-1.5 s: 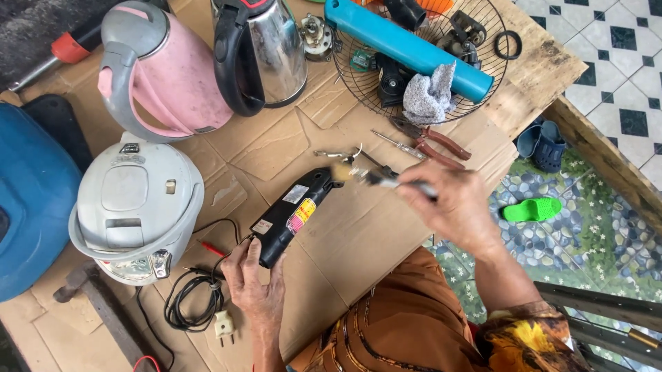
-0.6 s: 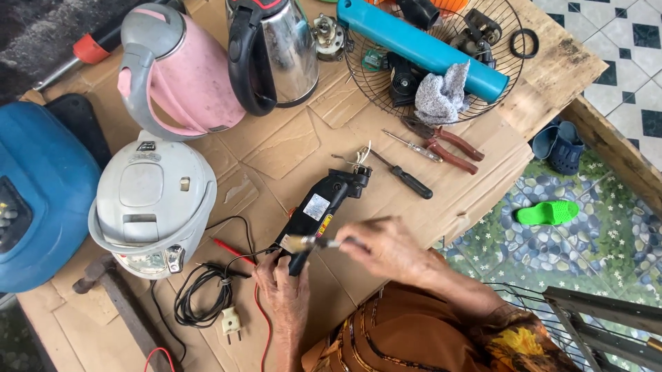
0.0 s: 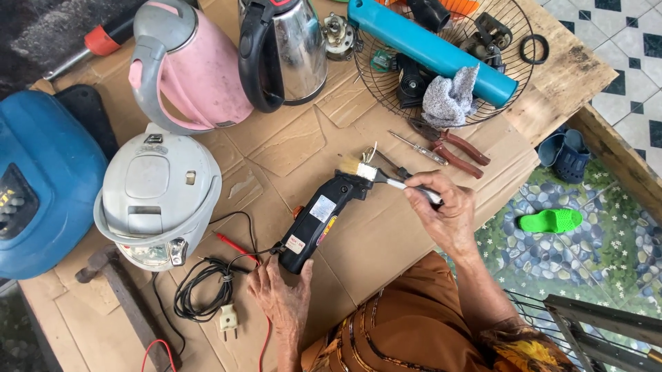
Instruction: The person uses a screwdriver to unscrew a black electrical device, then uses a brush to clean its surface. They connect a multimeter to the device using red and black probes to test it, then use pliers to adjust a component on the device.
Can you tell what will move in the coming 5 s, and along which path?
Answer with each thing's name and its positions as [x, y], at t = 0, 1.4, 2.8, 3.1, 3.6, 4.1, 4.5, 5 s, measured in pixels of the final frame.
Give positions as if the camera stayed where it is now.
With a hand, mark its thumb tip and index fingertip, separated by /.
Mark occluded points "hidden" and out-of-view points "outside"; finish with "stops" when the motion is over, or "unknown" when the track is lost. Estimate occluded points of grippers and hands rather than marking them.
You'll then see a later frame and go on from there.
black electrical device: [320, 215] [322, 217] [326, 218] [321, 216] [315, 213] [307, 213] [306, 217] [313, 214]
small paint brush: [387, 181] [370, 193] [402, 168] [400, 177] [414, 160] [291, 253] [331, 259] [423, 196]
left hand: [309, 262]/[278, 257] [308, 255]/[277, 246] [310, 257]/[281, 251] [311, 255]/[277, 246] [302, 252]/[265, 244] [285, 266]/[255, 250] [278, 273]/[260, 256] [297, 258]/[281, 243]
right hand: [403, 194]/[408, 182] [382, 206]/[383, 201] [411, 178]/[405, 179] [416, 183]/[408, 185] [430, 171]/[423, 169] [308, 264]/[300, 255] [337, 262]/[335, 257] [436, 197]/[433, 197]

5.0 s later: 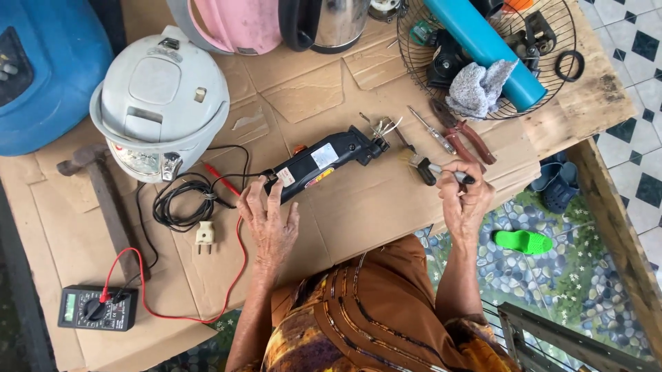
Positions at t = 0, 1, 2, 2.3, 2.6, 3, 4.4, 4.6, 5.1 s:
black electrical device: [321, 160] [318, 155] [313, 157] [312, 152] [311, 157] [309, 151] [294, 125] stops
small paint brush: [435, 168] [416, 174] [369, 157] [333, 181] [399, 161] [382, 161] [420, 141] stops
left hand: [293, 201]/[281, 180] [289, 196]/[272, 171] [260, 168]/[260, 165] [255, 157]/[258, 156] [250, 155]/[254, 159] [247, 152]/[245, 156] [266, 188]/[242, 175] [224, 227]/[197, 217] [147, 309]/[53, 298]
right hand: [448, 172]/[445, 171] [436, 183]/[432, 183] [383, 172]/[379, 162] [358, 184]/[357, 179] [423, 167]/[422, 165] [410, 160]/[413, 154] [434, 180]/[434, 155] [441, 168]/[441, 145] [372, 166]/[368, 153]

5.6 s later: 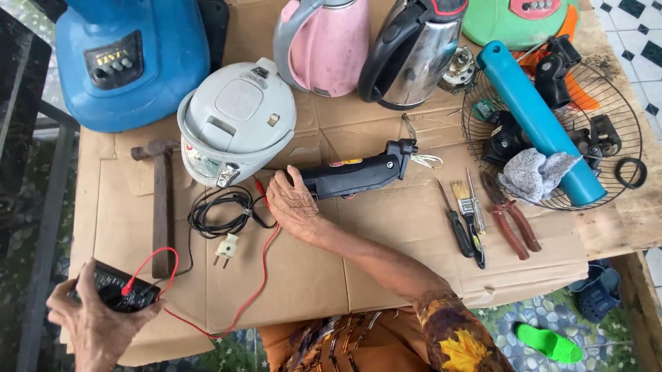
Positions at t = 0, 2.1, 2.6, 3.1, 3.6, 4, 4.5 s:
black digital multimeter: [119, 289] hidden hidden [89, 72] [209, 203] [213, 204] [216, 206]
red test probe with lead: [261, 190] [265, 250] [251, 265] [352, 220] [406, 230] [404, 203] [390, 274]
black test probe with lead: hidden hidden hidden hidden [406, 237] [407, 241] [396, 248]
coiled black power cord with plug: [220, 212] [249, 254] [233, 271] [257, 260] stops
right hand: [275, 197]/[275, 185] [277, 277]/[233, 227] [167, 261]/[162, 251] [350, 161]/[361, 184] [405, 177]/[400, 198] [387, 204]/[383, 205] [365, 236]/[360, 239]

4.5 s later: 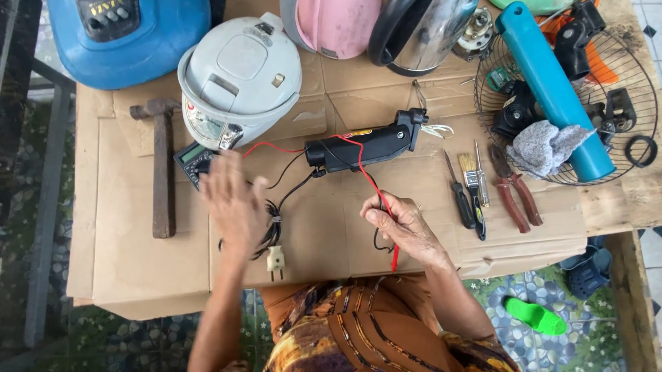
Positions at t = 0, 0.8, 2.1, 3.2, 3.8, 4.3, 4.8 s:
red test probe with lead: [395, 253] [394, 258] [352, 228] [289, 192] [335, 246] [418, 223] [421, 223]
black test probe with lead: [404, 226] [385, 237] [419, 217] [489, 225] [379, 221] [131, 193] [133, 173]
left hand: [270, 182]/[248, 166] [293, 220]/[304, 211] [325, 186]/[357, 186] [291, 212]/[295, 192] [390, 240]/[396, 232] [185, 171]/[153, 148] [167, 181]/[161, 166]
right hand: [370, 212]/[365, 215] [370, 210]/[365, 210] [426, 227]/[431, 214] [488, 224]/[478, 210] [408, 230]/[388, 212] [484, 208]/[478, 202] [484, 208]/[483, 199]

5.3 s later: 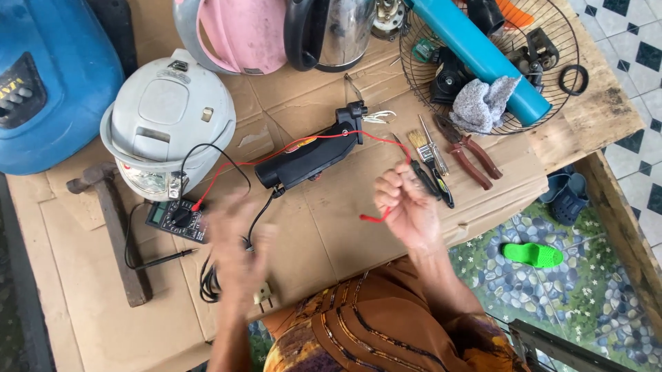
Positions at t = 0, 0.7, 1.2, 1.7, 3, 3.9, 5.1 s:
red test probe with lead: [373, 218] [358, 217] [399, 207] [380, 122] [372, 106] [371, 111] [360, 119]
left hand: [263, 229]/[259, 204] [356, 224]/[358, 218] [335, 186]/[320, 165] [313, 183]/[280, 145] [295, 190]/[279, 150] stops
right hand: [405, 174]/[403, 165] [368, 216]/[361, 205] [397, 201]/[398, 199] [389, 120]/[389, 116] [378, 96]/[377, 95] [373, 103]/[373, 102] [363, 109]/[360, 109]

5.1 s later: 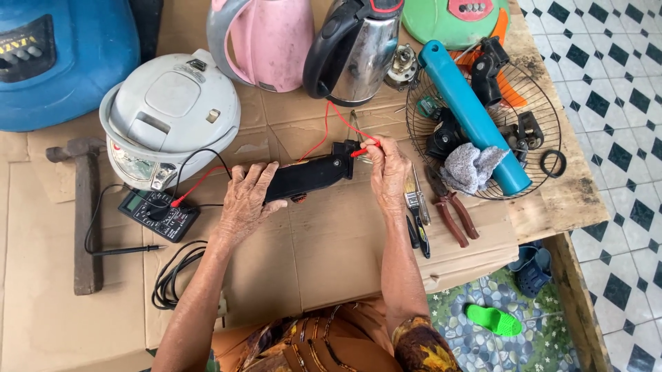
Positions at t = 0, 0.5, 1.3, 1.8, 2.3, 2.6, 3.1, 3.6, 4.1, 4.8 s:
red test probe with lead: [363, 151] [361, 150] [354, 154] [350, 157] [348, 158] [350, 157] [346, 162] [330, 171] stops
left hand: [283, 204]/[276, 164] [286, 202]/[276, 165] [286, 205]/[276, 168] [287, 204]/[279, 167] [285, 203]/[274, 165] [285, 198]/[276, 168] [273, 179]/[272, 163] [270, 171]/[272, 161] stops
right hand: [368, 142]/[365, 142] [362, 144]/[363, 147] [358, 147]/[356, 147] [348, 153]/[348, 152] [343, 156]/[345, 153] [347, 154]/[350, 152] [359, 157]/[360, 155] [332, 169]/[334, 168] [330, 171]/[332, 170] [329, 176]/[332, 175]

